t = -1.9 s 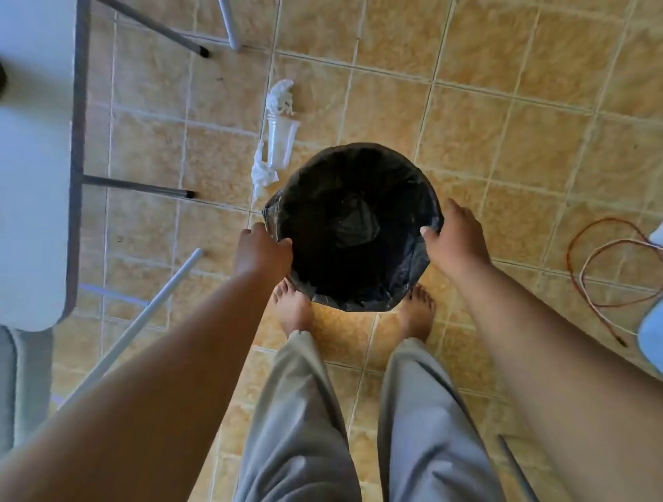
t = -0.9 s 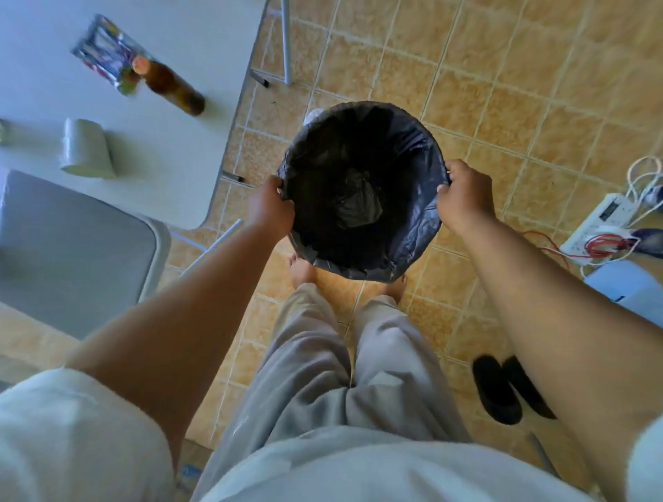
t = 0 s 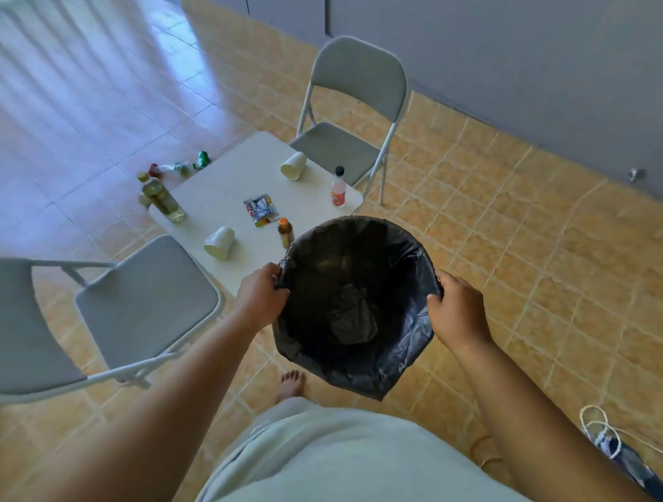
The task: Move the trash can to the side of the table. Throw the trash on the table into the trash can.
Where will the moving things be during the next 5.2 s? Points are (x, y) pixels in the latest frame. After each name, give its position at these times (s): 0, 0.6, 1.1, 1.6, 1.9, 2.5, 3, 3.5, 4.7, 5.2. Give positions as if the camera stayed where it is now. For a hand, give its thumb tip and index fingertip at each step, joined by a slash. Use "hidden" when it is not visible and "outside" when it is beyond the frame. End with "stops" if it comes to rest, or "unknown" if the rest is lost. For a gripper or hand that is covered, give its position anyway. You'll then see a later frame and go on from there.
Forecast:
trash can with black liner: (356, 305) (280, 273) (239, 253) (246, 246) (249, 243) (244, 241) stops
small brown bottle with orange cap: (286, 233) hidden hidden hidden hidden hidden hidden hidden (256, 223) (262, 247)
left hand: (282, 290)/(283, 273) (211, 291)/(207, 280) (183, 287)/(176, 280) (219, 298)/(211, 294) (238, 295)/(226, 300) (228, 289)/(206, 295) (241, 263)/(203, 277) stops
right hand: (438, 292)/(433, 269) (349, 231)/(333, 221) (290, 203)/(276, 202) (266, 187)/(249, 195) (257, 183)/(237, 194) (258, 185)/(240, 195) (271, 189)/(261, 192) (284, 216)/(284, 218) (246, 218)/(241, 219) (261, 236)/(259, 240)

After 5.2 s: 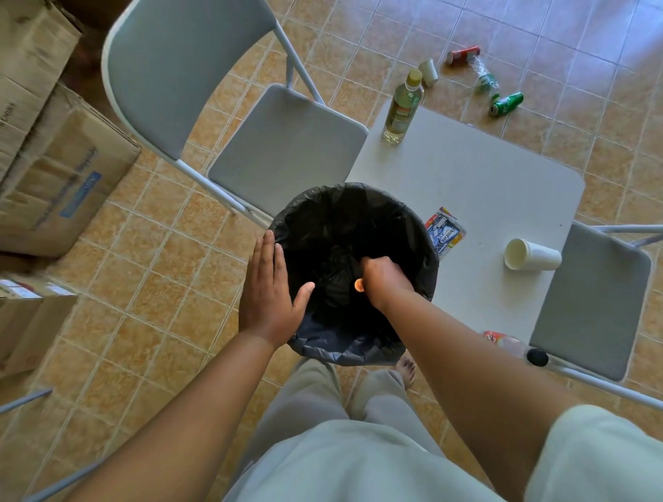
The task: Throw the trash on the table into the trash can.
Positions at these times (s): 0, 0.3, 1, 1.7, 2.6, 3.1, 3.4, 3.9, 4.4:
small brown bottle with orange cap: (358, 287) (383, 277) stops
white paper cup: hidden hidden (375, 198) (380, 171) (353, 238) stops
tall bottle with yellow cap: (402, 108) (402, 108) (402, 108) (402, 108) (402, 108) (402, 108) (402, 112) (420, 74) (358, 227)
left hand: (308, 282)/(275, 244) (310, 262)/(280, 227) (314, 258)/(284, 220) (315, 258)/(285, 220) (326, 232)/(302, 199) (343, 206)/(324, 173) stops
right hand: (373, 280)/(368, 277) (364, 232)/(361, 221) (392, 209)/(392, 190) (391, 190)/(398, 167) (384, 195)/(401, 163) (412, 102)/(421, 62) (420, 100)/(415, 87) (453, 54)/(471, 22) (375, 197)/(380, 186)

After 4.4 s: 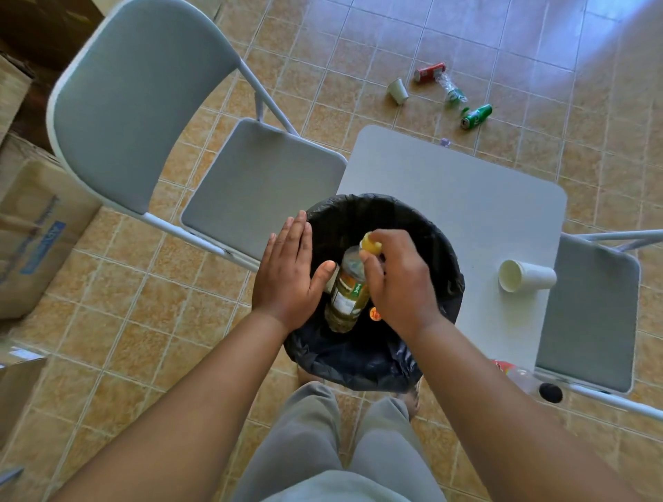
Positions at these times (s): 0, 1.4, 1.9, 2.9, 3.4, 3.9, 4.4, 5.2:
tall bottle with yellow cap: (350, 287) (483, 295) stops
colorful snack wrapper: (446, 262) (446, 262) (448, 252) (379, 290) stops
clear bottle with red label and black cap: (523, 380) (523, 380) (523, 380) (523, 380) (523, 380) (527, 371) (531, 362) (431, 320)
left hand: (329, 259)/(305, 223) (329, 261)/(304, 225) (327, 260)/(305, 223) (354, 270)/(327, 232) (406, 279)/(377, 240) (430, 281)/(398, 242) stops
right hand: (365, 251)/(369, 238) (459, 262)/(468, 246) (430, 285)/(441, 258) (424, 335)/(430, 291) (472, 326)/(507, 292) (572, 345)/(588, 318) (568, 381)/(591, 365) (477, 299)/(495, 269)

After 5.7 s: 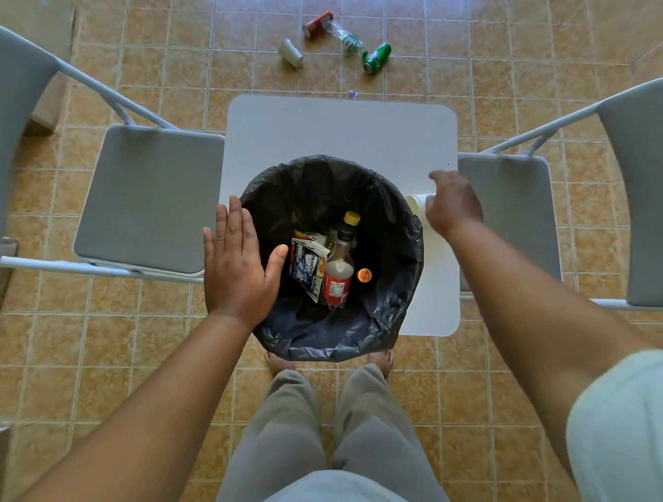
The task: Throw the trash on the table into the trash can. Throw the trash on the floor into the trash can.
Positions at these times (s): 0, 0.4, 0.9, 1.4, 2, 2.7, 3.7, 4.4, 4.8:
trash can with black liner: (331, 258) (331, 258) (331, 258) (331, 258) (331, 258) (334, 280) (294, 495) (379, 429) (383, 421)
white paper cup: (420, 206) (417, 208) (462, 125) (359, 420) stops
left hand: (280, 243)/(241, 209) (276, 245)/(241, 209) (276, 241)/(241, 207) (275, 240)/(243, 207) (272, 243)/(242, 209) (246, 257)/(270, 209) (270, 439)/(304, 429) (374, 378)/(398, 377) (390, 369)/(412, 365)
right hand: (436, 193)/(434, 175) (429, 215)/(421, 197) (459, 132)/(498, 114) (331, 258)/(353, 230) (405, 259)/(420, 220) (421, 326)/(440, 281) outside (398, 467)/(417, 463) (408, 445)/(427, 449)

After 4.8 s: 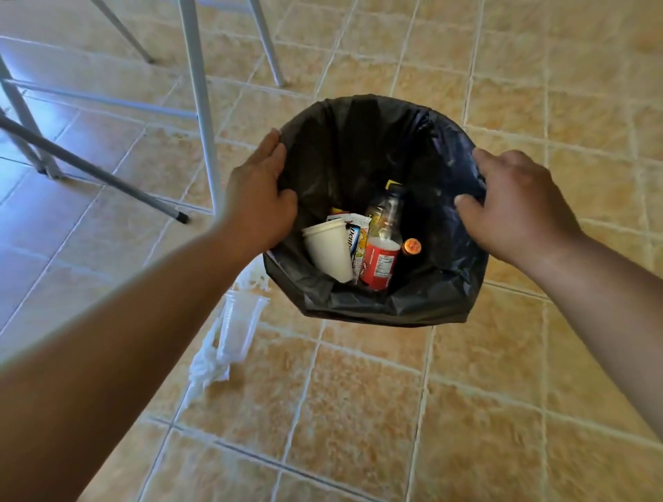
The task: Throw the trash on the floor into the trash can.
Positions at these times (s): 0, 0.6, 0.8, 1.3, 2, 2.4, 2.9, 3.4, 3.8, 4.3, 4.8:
clear plastic cup: (239, 326) (239, 326) (239, 326) (239, 326) (239, 326) (239, 326) (238, 304) (267, 58) (355, 209) stops
left hand: (280, 188)/(280, 134) (314, 184)/(285, 136) (315, 174)/(286, 128) (318, 168)/(288, 123) (302, 156)/(286, 124) (241, 260)/(224, 269) (241, 261)/(222, 276) (203, 46)/(204, 75) (309, 186)/(287, 135) (281, 166)/(268, 128) (252, 298)/(263, 258)
right hand: (463, 193)/(476, 155) (418, 206)/(455, 143) (422, 194)/(455, 135) (420, 188)/(458, 132) (422, 187)/(456, 133) (421, 187)/(455, 131) (424, 185)/(454, 133) (422, 185)/(452, 135) stops

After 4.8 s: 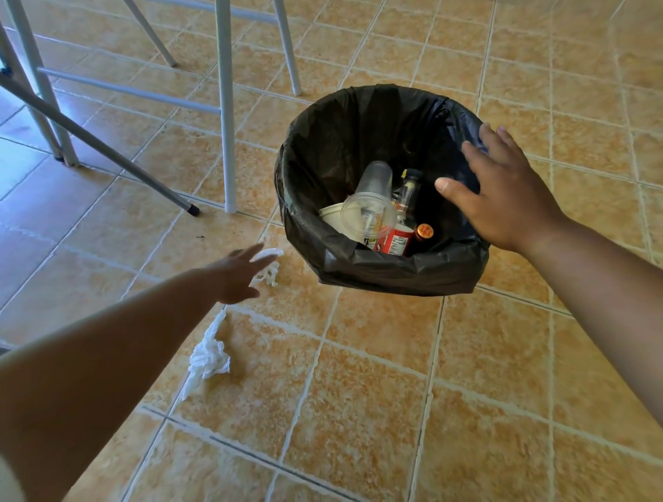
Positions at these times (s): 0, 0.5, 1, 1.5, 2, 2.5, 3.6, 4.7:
small crumpled white tissue: (266, 268) (241, 300) (279, 110) (374, 238) stops
long crumpled white tissue: (208, 356) (208, 356) (208, 356) (208, 356) (208, 356) (208, 356) (276, 72) (357, 173)
left hand: (258, 291)/(272, 252) (238, 293)/(244, 282) (281, 99)/(268, 84) (328, 157)/(310, 117) (329, 157)/(307, 118) (263, 230)/(248, 238) (271, 89)/(259, 41) (301, 161)/(299, 114)

